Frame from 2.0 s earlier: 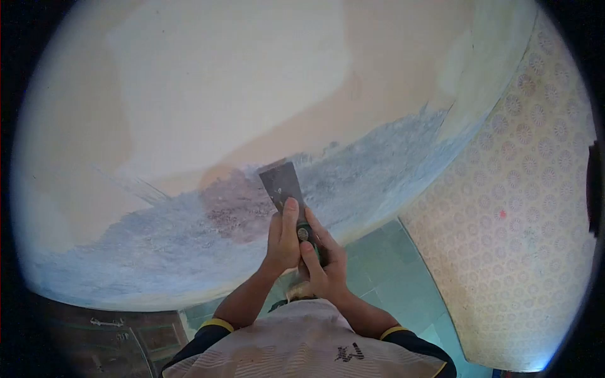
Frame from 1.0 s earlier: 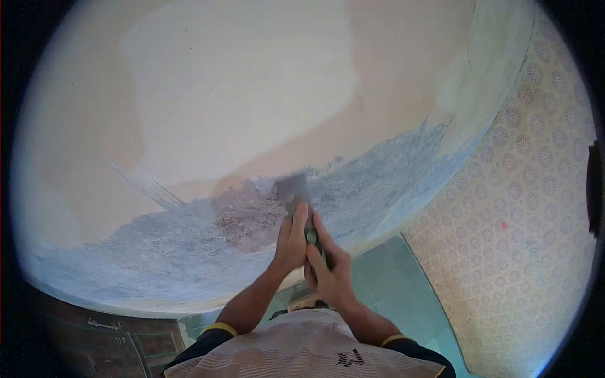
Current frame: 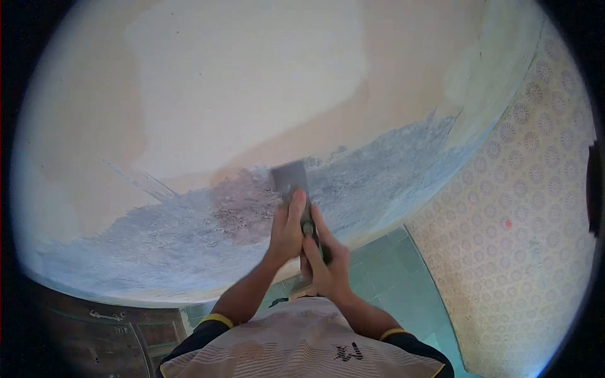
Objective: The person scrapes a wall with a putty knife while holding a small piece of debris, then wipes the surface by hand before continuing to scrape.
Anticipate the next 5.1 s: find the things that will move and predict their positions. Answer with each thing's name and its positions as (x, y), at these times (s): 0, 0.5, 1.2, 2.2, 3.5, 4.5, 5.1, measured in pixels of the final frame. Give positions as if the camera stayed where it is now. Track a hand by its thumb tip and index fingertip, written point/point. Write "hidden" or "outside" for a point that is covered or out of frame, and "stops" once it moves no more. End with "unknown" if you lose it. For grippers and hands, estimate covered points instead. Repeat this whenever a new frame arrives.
metal putty knife with black and green handle: (302, 214) (303, 198) (304, 213) (303, 213) (308, 198) (301, 232) (301, 236)
small flat brownish piece of debris: hidden hidden hidden hidden hidden (286, 227) (268, 233)
left hand: (298, 191)/(309, 205) (296, 179)/(307, 195) (299, 194)/(309, 208) (293, 190)/(309, 207) (294, 181)/(310, 189) (297, 213)/(305, 229) (282, 223)/(282, 243)
right hand: (309, 239)/(316, 207) (310, 228)/(315, 196) (311, 236)/(318, 205) (310, 238)/(315, 206) (313, 227)/(316, 198) (306, 250)/(309, 225) (316, 255)/(316, 232)

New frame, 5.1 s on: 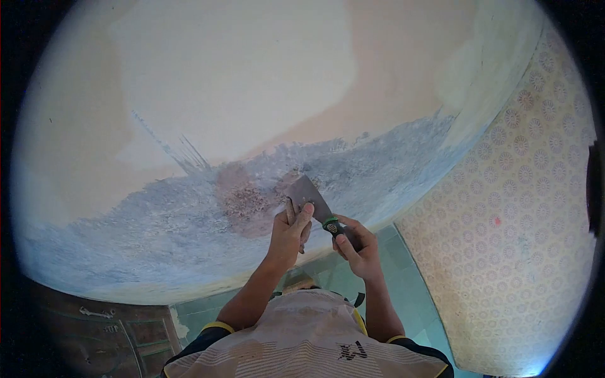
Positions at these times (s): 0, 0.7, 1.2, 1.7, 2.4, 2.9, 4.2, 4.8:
metal putty knife with black and green handle: (324, 216) (317, 217) (322, 199) (321, 197) (322, 196) (327, 189) (327, 196) (324, 191)
small flat brownish piece of debris: (292, 214) (292, 211) (304, 198) (303, 196) (303, 192) (307, 184) (307, 197) (303, 191)
left hand: (308, 203)/(305, 224) (306, 199)/(309, 211) (322, 188)/(330, 202) (319, 184)/(326, 198) (322, 183)/(328, 198) (324, 175)/(333, 190) (321, 180)/(332, 191) (319, 177)/(328, 186)
right hand: (339, 234)/(337, 213) (322, 238)/(324, 215) (335, 218)/(337, 187) (328, 221)/(330, 191) (329, 219)/(332, 191) stops

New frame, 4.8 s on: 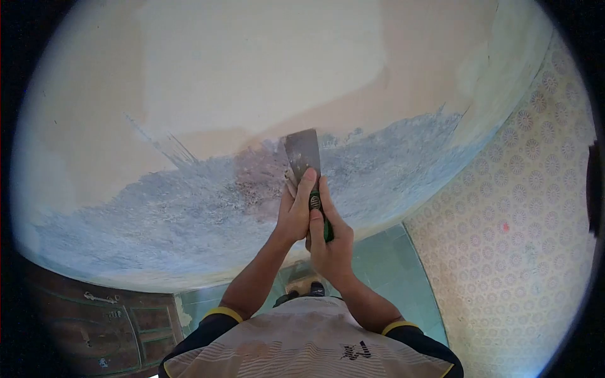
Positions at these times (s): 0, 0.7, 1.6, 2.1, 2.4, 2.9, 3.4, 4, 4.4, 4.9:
small flat brownish piece of debris: (291, 186) (290, 186) (292, 193) (284, 174) (289, 183) (291, 184) (288, 181) (287, 190) (282, 184) (283, 184)

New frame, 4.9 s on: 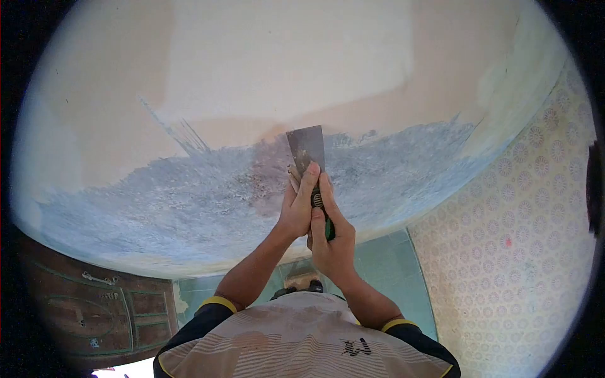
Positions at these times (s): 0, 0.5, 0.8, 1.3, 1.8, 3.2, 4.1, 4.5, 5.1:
metal putty knife with black and green handle: (315, 184) (310, 186) (305, 190) (299, 188) (301, 190) (322, 196) (326, 187) (327, 187) (322, 184)
small flat brownish piece of debris: (294, 180) (290, 182) (285, 185) (280, 182) (281, 187) (303, 189) (306, 179) (307, 174) (304, 171)
left hand: (313, 167)/(324, 180) (304, 170)/(318, 184) (305, 170)/(315, 180) (298, 171)/(310, 182) (297, 170)/(311, 187) (321, 173)/(330, 186) (327, 163)/(333, 180) (330, 156)/(336, 171) (322, 162)/(329, 180)
right hand: (319, 212)/(325, 178) (311, 214)/(315, 181) (306, 215)/(312, 180) (302, 216)/(308, 182) (306, 218)/(310, 185) (325, 220)/(328, 191) (329, 209)/(332, 183) (330, 204)/(333, 177) (324, 208)/(320, 186)

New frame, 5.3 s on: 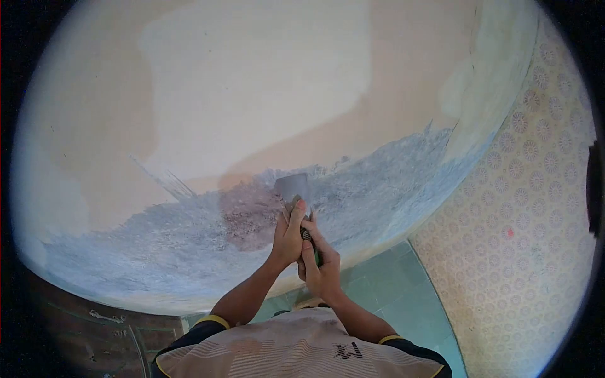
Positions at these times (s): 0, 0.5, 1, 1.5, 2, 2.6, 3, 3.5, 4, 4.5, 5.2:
metal putty knife with black and green handle: (302, 222) (307, 195) (306, 223) (309, 202) (331, 240) (341, 255) (337, 257) (371, 246) (363, 245) (356, 243) (335, 237)
small flat brownish piece of debris: (285, 214) (287, 186) (290, 216) (291, 192) (311, 234) (279, 259) (208, 175) (284, 184) (262, 188) (269, 212) (153, 190)
left hand: (296, 198)/(307, 211) (303, 178)/(316, 192) (303, 195)/(315, 206) (303, 187)/(308, 190) (324, 226)/(322, 243) (288, 259)/(284, 258) (208, 206)/(205, 193) (267, 198)/(269, 191) (260, 201)/(262, 187) (276, 233)/(280, 217) (179, 202)/(168, 194)
right hand: (306, 242)/(301, 222) (310, 221)/(304, 199) (310, 240)/(304, 219) (312, 223)/(309, 199) (333, 256)/(331, 238) (326, 272)/(331, 276) (328, 268)/(329, 276) (363, 254)/(363, 262) (358, 258)/(358, 262) (353, 259)/(353, 256) (323, 250)/(338, 208)

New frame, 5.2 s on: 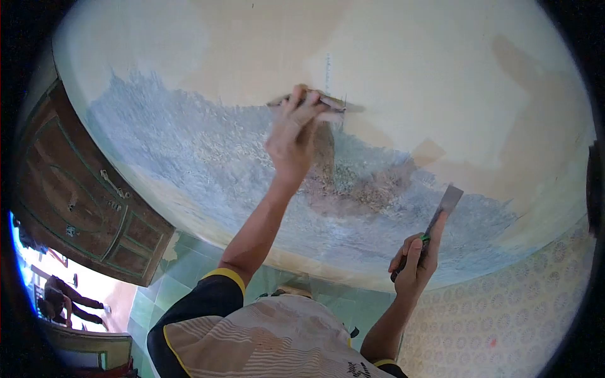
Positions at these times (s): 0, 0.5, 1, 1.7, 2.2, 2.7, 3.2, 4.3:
metal putty knife with black and green handle: (428, 233) (395, 203) (388, 196) stops
small flat brownish piece of debris: (310, 100) (367, 207) (364, 200) (361, 200) (365, 207) stops
left hand: (322, 127)/(326, 112) (360, 211)/(367, 203) (352, 200)/(351, 197) (356, 210)/(357, 203) (364, 216)/(361, 207) (364, 219)/(359, 210) (366, 220)/(362, 210) (368, 218)/(365, 208)
right hand: (417, 237)/(440, 213) (387, 214)/(397, 189) (377, 208)/(389, 178) (375, 206)/(385, 178) (373, 208)/(385, 179) (374, 208)/(386, 179) (376, 209)/(386, 181) (380, 206)/(386, 181)

